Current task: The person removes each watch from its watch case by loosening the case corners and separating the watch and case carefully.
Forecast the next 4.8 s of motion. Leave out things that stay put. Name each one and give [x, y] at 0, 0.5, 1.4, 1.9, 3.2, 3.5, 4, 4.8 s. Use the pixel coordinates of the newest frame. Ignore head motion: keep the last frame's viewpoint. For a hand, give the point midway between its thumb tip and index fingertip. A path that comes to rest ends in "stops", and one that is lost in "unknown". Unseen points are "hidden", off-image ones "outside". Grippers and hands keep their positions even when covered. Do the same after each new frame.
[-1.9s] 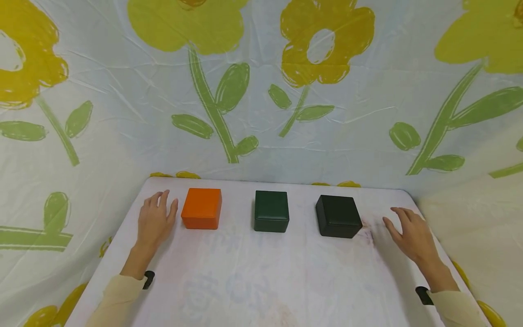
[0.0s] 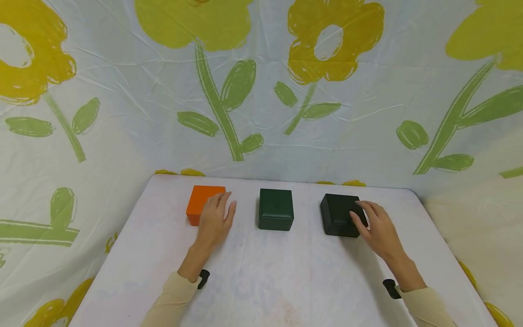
left hand: [241, 199] [251, 199] [266, 199] [272, 203] [273, 211] stops
right hand: [363, 211] [347, 208] [317, 202] [304, 204] [293, 209] [293, 208] [292, 208] [293, 200]

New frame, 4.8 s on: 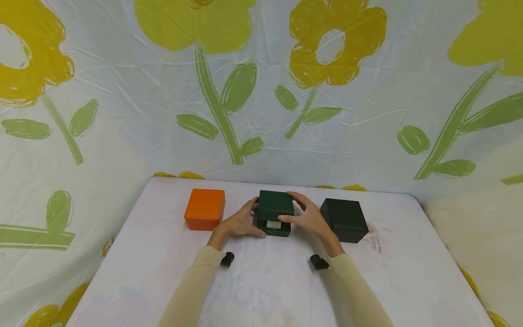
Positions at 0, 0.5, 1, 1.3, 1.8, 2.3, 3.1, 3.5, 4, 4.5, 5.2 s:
right hand: [293, 204] [294, 196] [297, 183] [297, 179] [300, 179] [303, 182] [305, 190] [299, 199] [289, 209] [287, 214] [286, 216]

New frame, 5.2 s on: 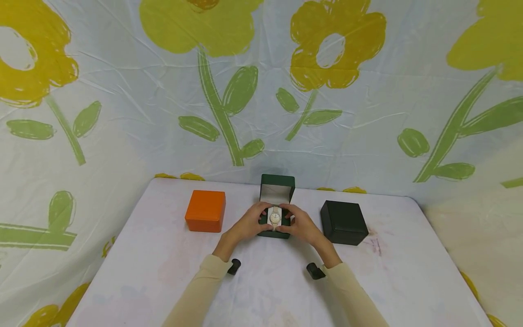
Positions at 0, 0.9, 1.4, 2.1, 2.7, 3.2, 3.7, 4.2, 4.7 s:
gold wristwatch: [275, 218] [276, 218] [277, 216] [278, 214] [279, 221] [281, 229] [282, 231] stops
white watch cushion: [275, 217] [275, 217] [276, 216] [276, 216] [279, 222] [281, 230] [281, 233] stops
left hand: [282, 217] [283, 216] [284, 215] [284, 212] [284, 218] [285, 225] [285, 228] stops
right hand: [287, 218] [287, 217] [287, 215] [290, 214] [292, 220] [294, 227] [294, 231] [288, 237] [286, 238]

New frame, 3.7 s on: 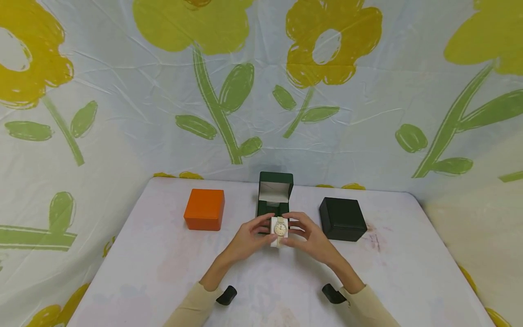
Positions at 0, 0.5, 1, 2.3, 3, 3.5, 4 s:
right hand: [292, 228] [286, 235] stops

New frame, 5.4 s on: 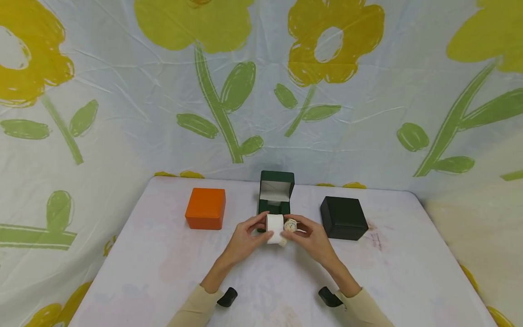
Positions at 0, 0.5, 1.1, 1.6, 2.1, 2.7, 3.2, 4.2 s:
gold wristwatch: [290, 227] [292, 227] [298, 231] [302, 240] [304, 242] [301, 243] [303, 246] [303, 247]
right hand: [293, 226] [296, 226] [303, 232] [307, 240] [309, 242] [308, 240] [309, 234] [300, 224]

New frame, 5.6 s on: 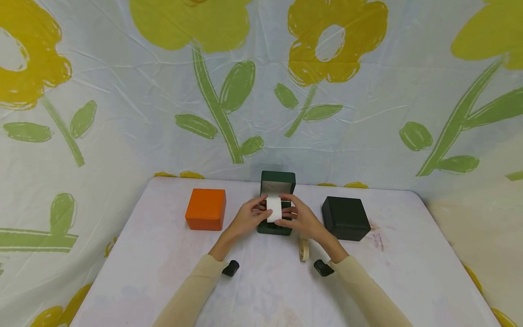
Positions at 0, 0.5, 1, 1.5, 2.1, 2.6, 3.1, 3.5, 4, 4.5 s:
left hand: [277, 204] [279, 205] [281, 208] [281, 208] [281, 207] [285, 206] [299, 206] [312, 208] [326, 213] [336, 218]
right hand: [286, 209] [286, 210] [288, 212] [289, 212] [288, 211] [292, 211] [307, 211] [320, 212] [342, 213] [361, 213]

